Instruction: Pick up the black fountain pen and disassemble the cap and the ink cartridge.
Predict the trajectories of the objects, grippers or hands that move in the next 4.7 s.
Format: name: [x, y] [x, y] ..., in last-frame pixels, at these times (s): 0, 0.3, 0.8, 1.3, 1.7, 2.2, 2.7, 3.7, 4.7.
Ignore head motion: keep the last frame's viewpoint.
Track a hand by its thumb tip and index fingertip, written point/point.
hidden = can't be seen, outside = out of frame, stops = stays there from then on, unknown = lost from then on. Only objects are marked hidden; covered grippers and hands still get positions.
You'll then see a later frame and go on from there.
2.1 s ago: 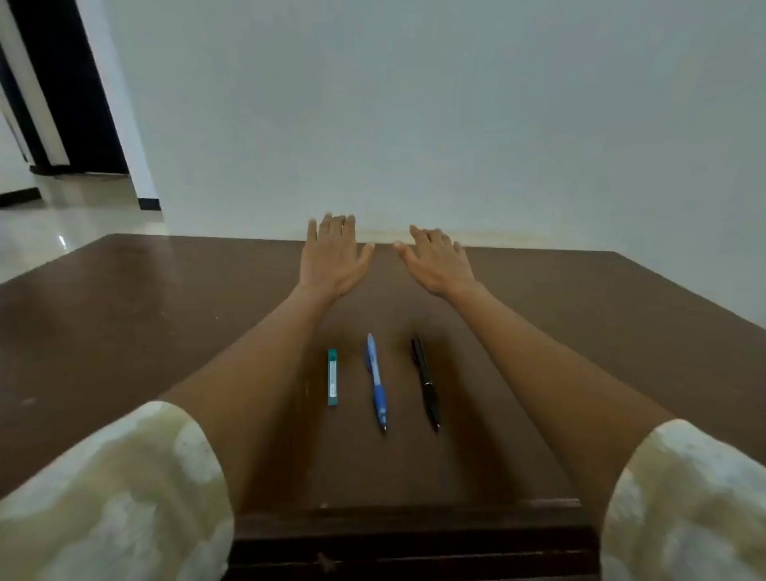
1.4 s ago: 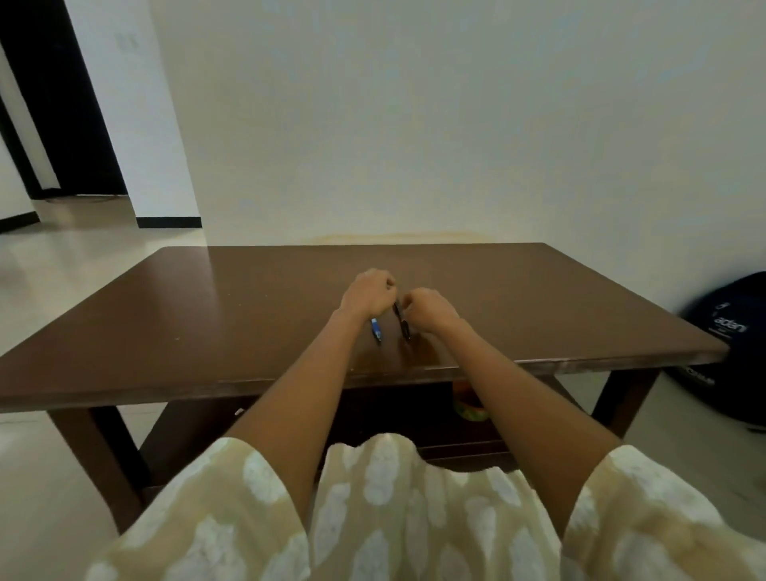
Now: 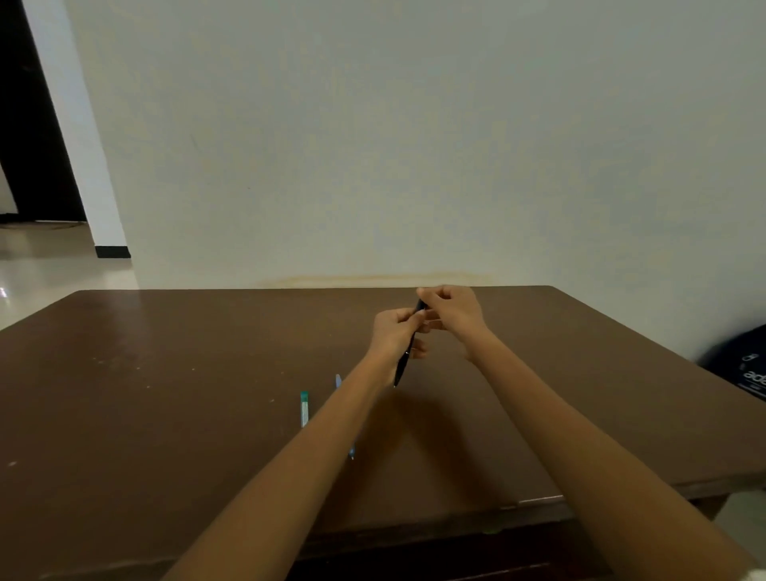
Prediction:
black pen: [408, 345] [412, 337] [415, 336] [415, 335] [397, 334] [398, 327] [405, 333] [408, 353] [417, 371]
small black pen cap: [423, 302] [424, 290] [426, 288] [426, 318] [426, 339] [426, 363] stops
left hand: [424, 312]/[430, 315] [423, 306]/[432, 310] [428, 302]/[437, 310] [417, 305]/[424, 306] [398, 304]/[401, 303] [403, 295]/[406, 294] [407, 300]/[409, 299] [420, 322]/[422, 325] [418, 346]/[408, 340]
right hand: [419, 288]/[417, 301] [418, 280]/[417, 294] [412, 274]/[425, 290] [431, 309]/[427, 315] [415, 360]/[422, 362] [399, 271]/[397, 283] [393, 275]/[400, 285] [417, 298]/[417, 309] [453, 369]/[458, 359]

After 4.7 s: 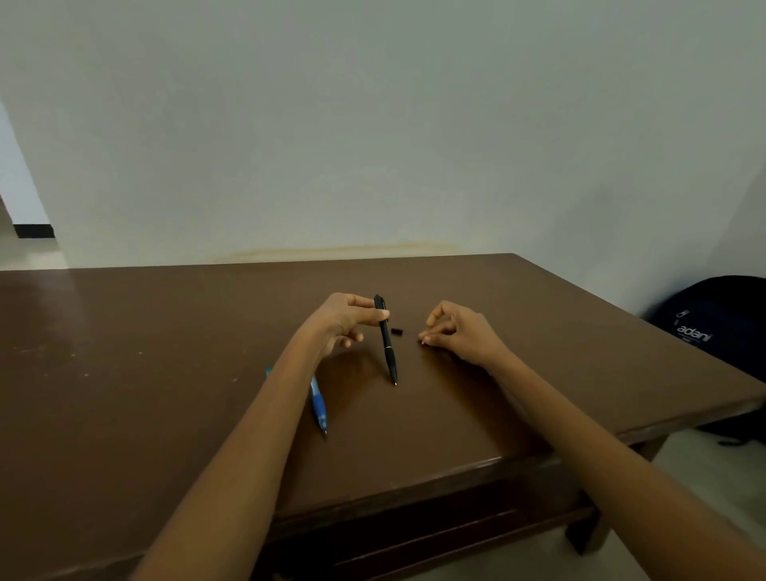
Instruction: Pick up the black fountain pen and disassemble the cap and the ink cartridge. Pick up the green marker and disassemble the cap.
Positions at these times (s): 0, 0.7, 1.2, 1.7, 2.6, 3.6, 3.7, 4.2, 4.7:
black pen: [387, 340] [400, 363] [341, 423] [294, 443] [159, 503] stops
green and white marker-like tube: [272, 387] [272, 387] [272, 387] [272, 387] [246, 379] [174, 354] [164, 343] [168, 363] [175, 364]
left hand: [388, 315]/[377, 309] [385, 313]/[379, 320] [297, 334]/[287, 313] [289, 419]/[267, 364] [247, 380]/[251, 375] [176, 352]/[192, 349] [166, 342]/[181, 339] [160, 327]/[173, 322] [108, 346]/[177, 317]
right hand: [423, 336]/[428, 325] [379, 336]/[385, 332] [357, 371]/[369, 356] [280, 362]/[276, 357] [260, 349]/[259, 348] [210, 334]/[207, 323] [206, 362]/[206, 347] [185, 338]/[189, 334] [186, 366]/[183, 354]

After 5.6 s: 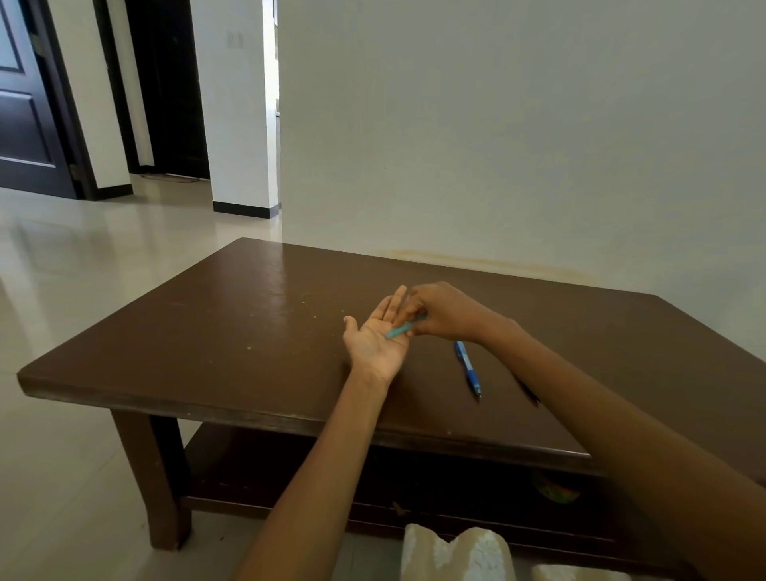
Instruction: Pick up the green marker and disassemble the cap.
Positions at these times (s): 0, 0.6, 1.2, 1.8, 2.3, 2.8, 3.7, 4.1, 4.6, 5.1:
green and white marker-like tube: [403, 328] [409, 319] [405, 325] [416, 319] [424, 306] [430, 309] [419, 334] [424, 331] [407, 311] [367, 294]
left hand: [351, 312]/[393, 298] [352, 312]/[394, 299] [353, 311]/[393, 300] [393, 313]/[395, 300] [410, 306]/[408, 301] [403, 305]/[401, 303] [397, 367]/[396, 352] [404, 366]/[398, 352] [404, 309]/[404, 302] [369, 286]/[366, 283]
right hand: [406, 332]/[393, 324] [408, 323]/[397, 316] [411, 327]/[399, 319] [420, 326]/[410, 310] [427, 313]/[420, 299] [433, 316]/[424, 299] [423, 342]/[418, 322] [428, 339]/[424, 319] [403, 313]/[410, 302] [384, 327]/[382, 321]

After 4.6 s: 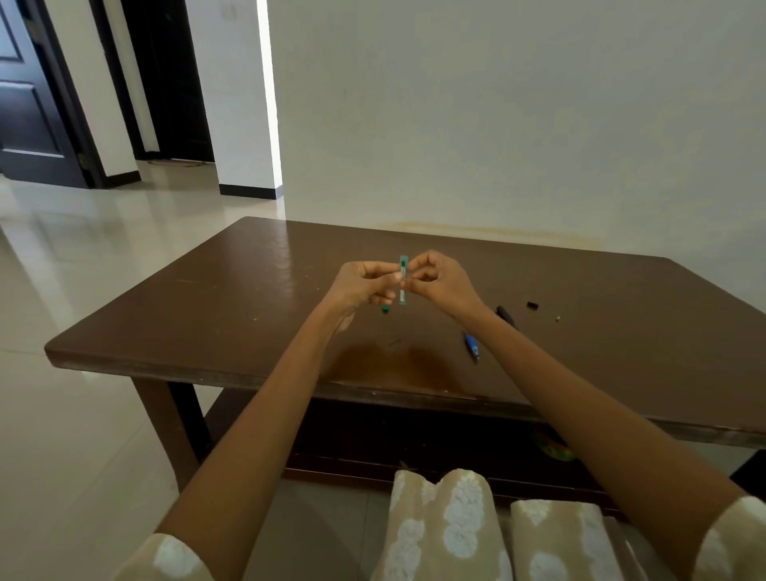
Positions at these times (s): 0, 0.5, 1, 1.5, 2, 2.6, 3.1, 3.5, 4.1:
green and white marker-like tube: [403, 279] [365, 265] [371, 270] [371, 275] [374, 274] [373, 283] [384, 299] [385, 307] [378, 311]
small green cap: [385, 309] [385, 307] [381, 282] [376, 254] [378, 257] [376, 264] [398, 295] [395, 305] [396, 306]
left hand: [400, 277]/[401, 271] [367, 257]/[365, 254] [372, 260]/[372, 257] [374, 265]/[376, 263] [376, 269]/[378, 263] [377, 270]/[379, 267] [386, 300]/[384, 295] [387, 307]/[384, 300] [381, 340]/[385, 332]
right hand: [400, 281]/[408, 270] [384, 297]/[383, 291] [389, 283]/[389, 286] [380, 253]/[380, 245] [382, 254]/[379, 247] [377, 257]/[377, 252] [401, 294]/[405, 295] [403, 299]/[402, 301] [413, 345]/[399, 347]

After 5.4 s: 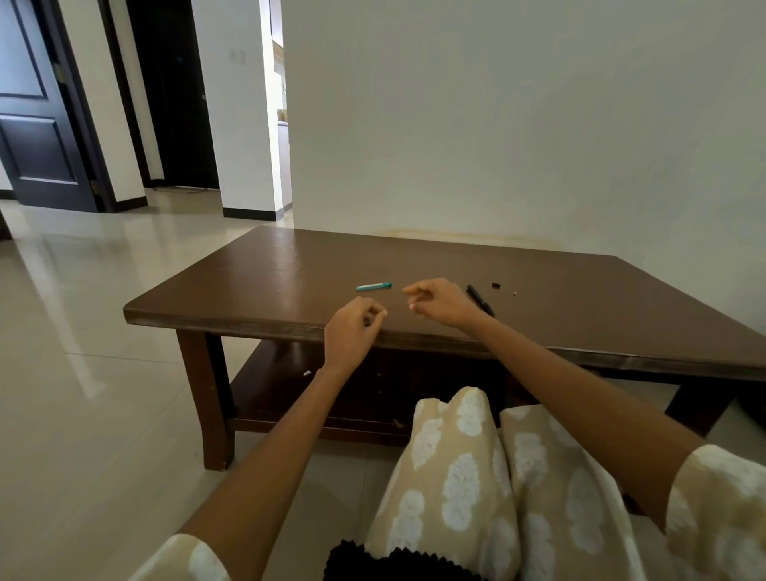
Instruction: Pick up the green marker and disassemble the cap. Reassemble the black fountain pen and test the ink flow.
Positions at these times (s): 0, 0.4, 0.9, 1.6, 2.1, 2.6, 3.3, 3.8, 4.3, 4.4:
black pen: [481, 303] [480, 304] [478, 306] [490, 283] [444, 252] [436, 243] [447, 251] [476, 262] stops
tiny pen end plug: [515, 294] [515, 294] [515, 294] [515, 294] [515, 294] [515, 294] [515, 294] [515, 294] [512, 293] [506, 279]
left hand: [383, 312]/[382, 314] [421, 282]/[423, 285] [481, 272]/[468, 278] [501, 258]/[490, 267] [463, 234]/[462, 228] [449, 233]/[446, 224] [463, 242]/[458, 232] [492, 238]/[488, 237] [492, 247]/[489, 244] [492, 245]/[489, 243]
right hand: [412, 304]/[404, 290] [426, 276]/[422, 281] [502, 275]/[498, 277] [507, 258]/[502, 259] [474, 211]/[469, 214] [453, 213]/[451, 215] [464, 228]/[460, 226] [524, 282]/[517, 279] [512, 290]/[517, 293] [509, 275]/[511, 280]

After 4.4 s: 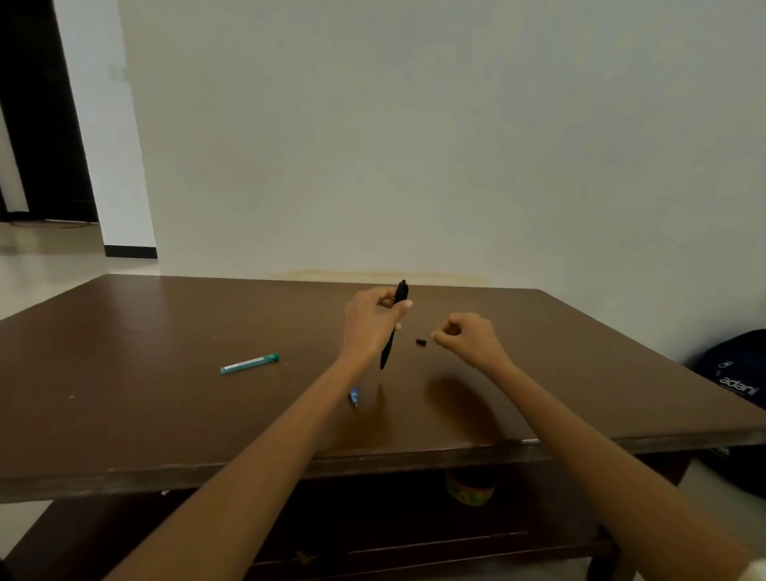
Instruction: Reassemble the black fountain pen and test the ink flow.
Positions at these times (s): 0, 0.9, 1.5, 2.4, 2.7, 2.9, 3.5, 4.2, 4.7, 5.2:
black pen: [393, 325] [364, 306] [367, 316] [380, 314] [380, 339] [385, 338] [379, 326] [385, 315] [383, 319] [389, 320]
small black pen cap: [420, 343] [420, 343] [420, 343] [420, 343] [420, 343] [420, 343] [415, 312] [407, 254] stops
tiny pen end plug: [432, 338] [382, 282] [389, 297] [392, 291] [392, 289] hidden hidden hidden hidden hidden
left hand: [409, 300]/[406, 296] [383, 300]/[382, 288] [380, 314]/[379, 294] [397, 309]/[395, 301] [403, 308]/[402, 298] [402, 309]/[401, 301] [388, 299]/[383, 293] [410, 278]/[410, 269] [412, 283]/[413, 277] [416, 280]/[419, 278]
right hand: [435, 333]/[439, 339] [388, 279]/[383, 266] [390, 298]/[401, 288] [395, 296]/[392, 286] [397, 297]/[394, 281] [417, 300]/[412, 287] [418, 320]/[413, 311] [412, 249]/[405, 244] [415, 249]/[407, 245] [406, 265]/[401, 249]

